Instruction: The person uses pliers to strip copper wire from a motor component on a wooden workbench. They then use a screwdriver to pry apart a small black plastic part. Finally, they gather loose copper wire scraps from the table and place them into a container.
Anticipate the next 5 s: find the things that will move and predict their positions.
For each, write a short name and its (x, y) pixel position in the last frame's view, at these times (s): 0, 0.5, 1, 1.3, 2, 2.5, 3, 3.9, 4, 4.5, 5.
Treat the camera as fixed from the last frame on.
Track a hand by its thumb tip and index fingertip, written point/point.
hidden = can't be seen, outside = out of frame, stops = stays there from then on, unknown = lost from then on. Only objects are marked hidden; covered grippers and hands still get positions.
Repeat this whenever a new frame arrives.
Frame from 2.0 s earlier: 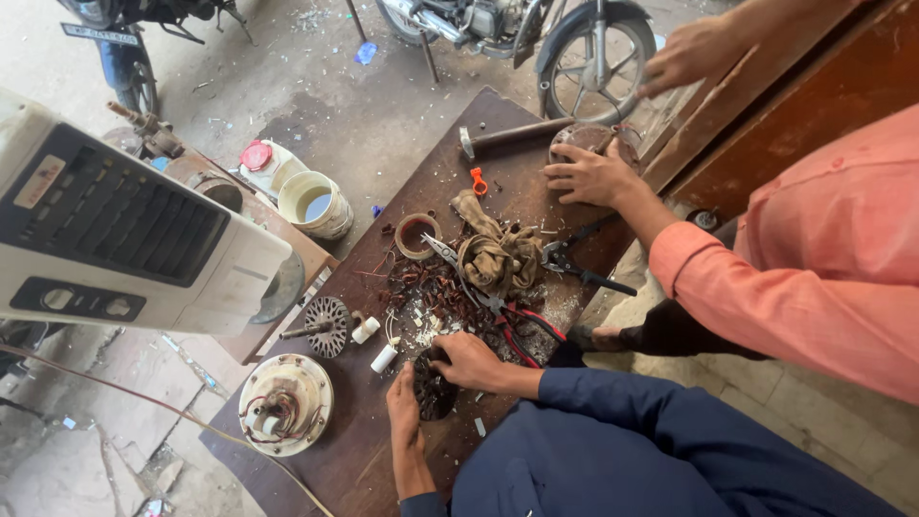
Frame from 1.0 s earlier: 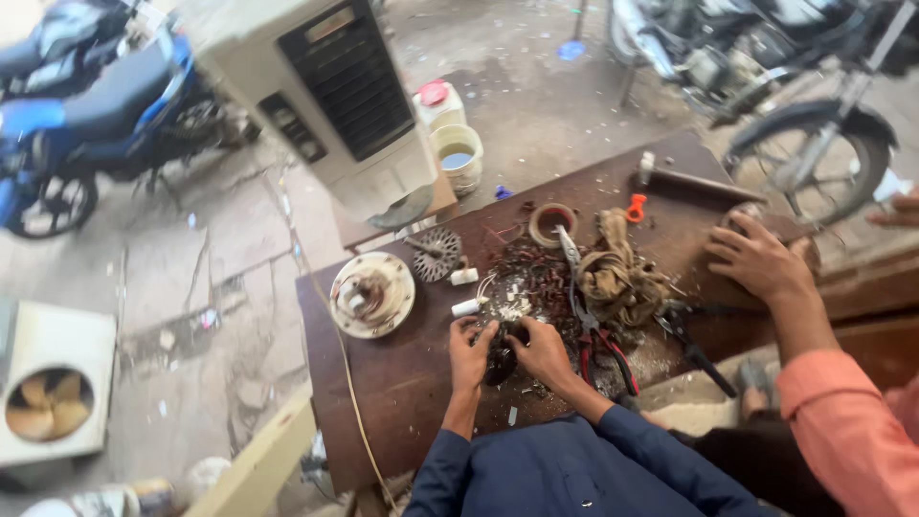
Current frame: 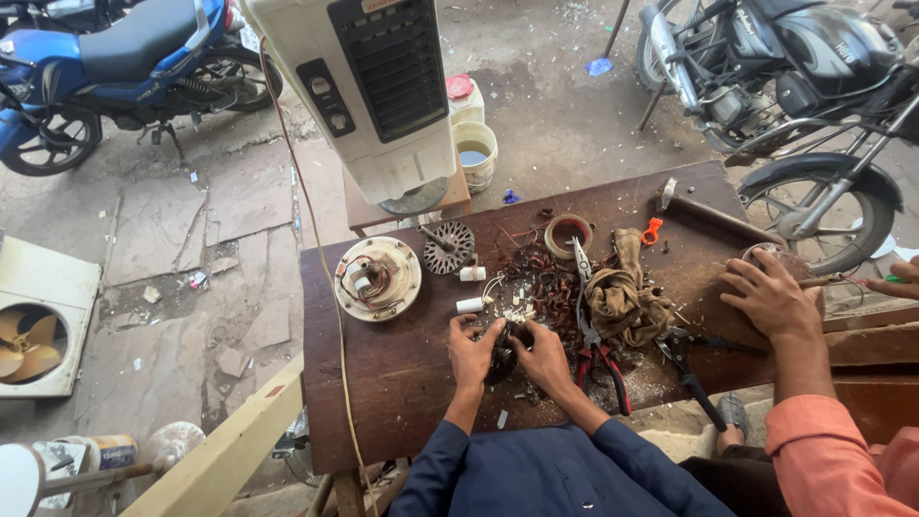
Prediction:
left hand: (502, 322)/(475, 317) (498, 321)/(482, 314) (499, 325)/(484, 315) (500, 323)/(484, 316) (498, 321)/(490, 314) (497, 318)/(491, 325) (492, 347)/(482, 335) (478, 346)/(480, 339) (476, 348)/(476, 342) (480, 331)/(489, 334) (463, 331)/(478, 327)
right hand: (509, 337)/(519, 332) (509, 336)/(518, 334) (509, 338)/(517, 333) (514, 341)/(519, 336) (513, 335)/(517, 335) (520, 335)/(528, 342) (503, 348)/(513, 342) (502, 356)/(511, 338) (498, 358)/(508, 341) (502, 341)/(509, 337) (500, 331)/(510, 335)

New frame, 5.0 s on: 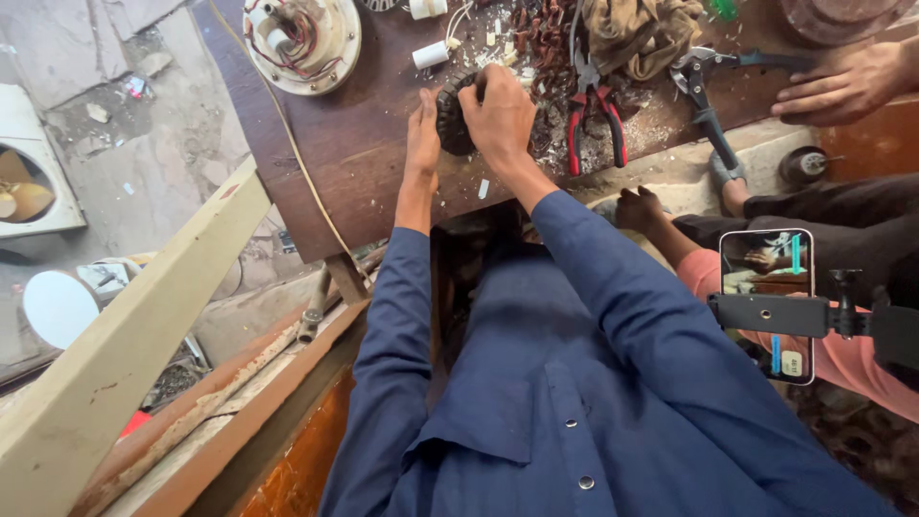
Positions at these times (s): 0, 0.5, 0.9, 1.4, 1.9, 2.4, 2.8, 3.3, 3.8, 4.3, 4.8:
black slotted motor stator: (455, 118) (469, 114) (466, 112) (469, 103) (472, 94) (476, 84) (478, 77) (474, 84) (468, 88) (466, 91) (465, 96)
small green-handled screwdriver: (722, 9) (722, 9) (722, 9) (722, 9) (722, 9) (722, 9) (722, 9) (722, 9) (722, 9) (722, 9) outside
long yellow-shaft screwdriver with green handle: hidden hidden hidden hidden hidden hidden hidden (528, 240) (822, 261) outside outside
left hand: (426, 90)/(446, 84) (437, 113)/(434, 105) (445, 106)/(433, 96) unknown
right hand: (470, 82)/(484, 86) (527, 94)/(525, 100) (564, 158)/(573, 146) (560, 225)/(567, 218) (460, 217)/(460, 210) (441, 183)/(441, 176) (450, 187)/(447, 178) (512, 266)/(500, 251) (787, 247)/(794, 246) (761, 35)/(779, 11) outside

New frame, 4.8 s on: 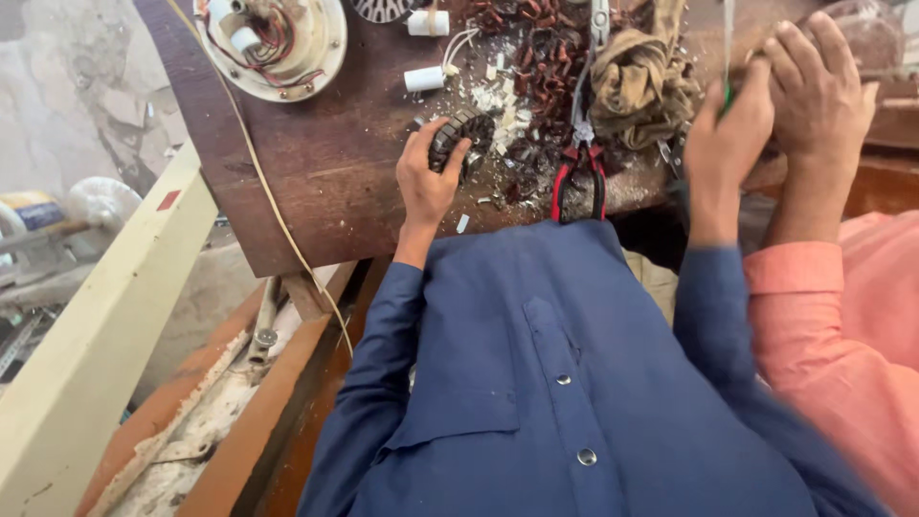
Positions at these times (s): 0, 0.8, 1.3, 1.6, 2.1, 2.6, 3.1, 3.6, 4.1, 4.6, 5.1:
black slotted motor stator: (459, 141) (465, 122) (461, 131) (457, 132) (464, 117) (461, 105) (457, 110) (464, 135) (419, 139) (388, 130) (356, 128)
small green-handled screwdriver: (725, 79) (498, 153) (493, 166) (487, 162) (492, 148) (493, 132) (549, 142) (595, 134) (627, 127) (661, 119) (727, 69)
left hand: (465, 139)/(445, 119) (469, 116)/(449, 96) (465, 129)/(446, 108) (463, 133)/(437, 106) (469, 114)/(446, 106) (471, 105)/(446, 96) (470, 107)/(438, 86) (453, 128)/(444, 129) (448, 143)/(397, 150) (390, 136)/(371, 127) (353, 120)/(337, 122)
right hand: (710, 87)/(728, 64) (512, 165)/(498, 154) (507, 165)/(491, 161) (503, 170)/(490, 162) (507, 170)/(500, 152) (515, 166)/(495, 136) (529, 142)/(522, 123) (590, 135)/(589, 113) (618, 120)/(623, 101) (648, 114)/(661, 95) (722, 63)/(753, 41)

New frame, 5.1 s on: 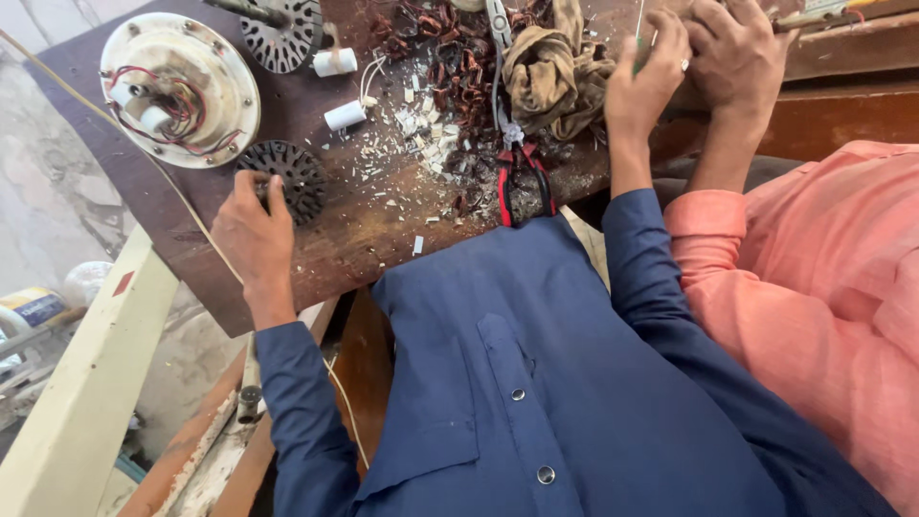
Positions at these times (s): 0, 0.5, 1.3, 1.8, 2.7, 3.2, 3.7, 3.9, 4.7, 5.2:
small green-handled screwdriver: (638, 46) (634, 58) (628, 75) stops
brown cloth rag: (554, 79) (622, 87) (386, 215) (360, 203) (232, 409) (254, 250) stops
silver long-nose pliers: (500, 36) (500, 36) (500, 36) hidden hidden hidden hidden (552, 175) hidden hidden
left hand: (276, 176)/(261, 181) (315, 188)/(308, 180) (375, 233)/(339, 211) (394, 234)/(347, 221) (222, 469)/(191, 457) (250, 277)/(244, 274) (321, 332)/(302, 334) (341, 338)/(323, 337) (363, 334)/(357, 328) (371, 311)/(369, 306)
right hand: (622, 45)/(645, 19) (661, 71)/(696, 51) (524, 212)/(558, 168) (509, 212)/(551, 153) (452, 210)/(454, 197) (511, 143)/(536, 127) unknown

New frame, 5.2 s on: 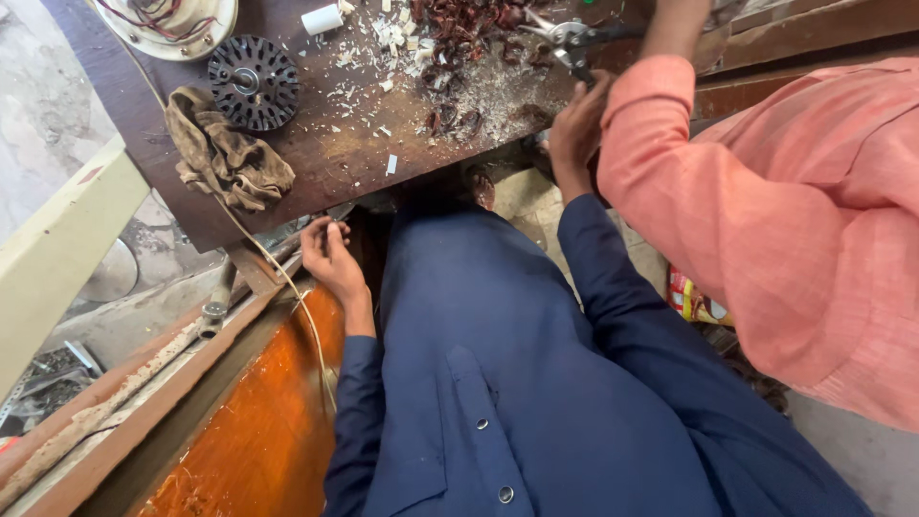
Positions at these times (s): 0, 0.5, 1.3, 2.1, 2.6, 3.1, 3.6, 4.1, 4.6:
black-handled tin snips: (574, 43) (480, 107) (504, 147) (497, 159) (501, 168) (481, 196) hidden hidden hidden
left hand: (333, 224)/(331, 218) (415, 145)/(408, 129) (432, 189)/(473, 152) (512, 214)/(477, 147) (501, 209)/(471, 178) (413, 214)/(402, 205) (407, 187)/(395, 181) (340, 153)/(340, 168) (282, 124)/(289, 120)
right hand: (581, 83)/(599, 74) (541, 147)/(502, 146) (480, 237)/(459, 154) (483, 226)/(472, 198) (499, 244)/(480, 207) (477, 201)/(477, 202) (493, 206)/(485, 192) (467, 121)/(461, 99) outside

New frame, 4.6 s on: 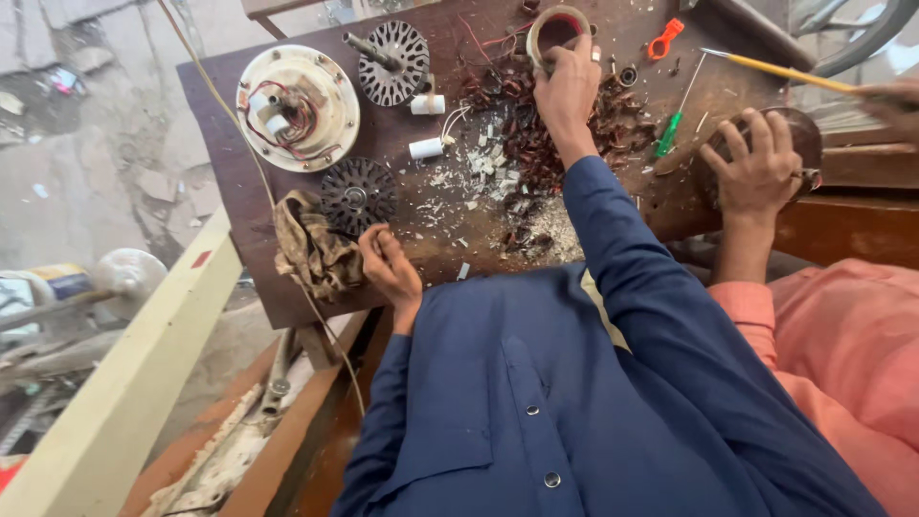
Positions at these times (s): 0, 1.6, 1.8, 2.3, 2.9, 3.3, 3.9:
roll of tape: (559, 37) hidden (657, 249) (655, 242) (667, 238) (677, 235) (658, 243)
left hand: (382, 232)/(386, 226) (520, 314)/(520, 307) (523, 314)/(523, 307) (579, 329)/(581, 322) (584, 314)/(587, 305) (590, 308)/(592, 296) (581, 268)/(565, 270)
right hand: (539, 63)/(550, 51) (728, 204)/(700, 189) (673, 247)/(651, 237) (674, 237)/(659, 230) (671, 217)/(658, 208) (683, 219)/(670, 210) (668, 240)/(654, 231)

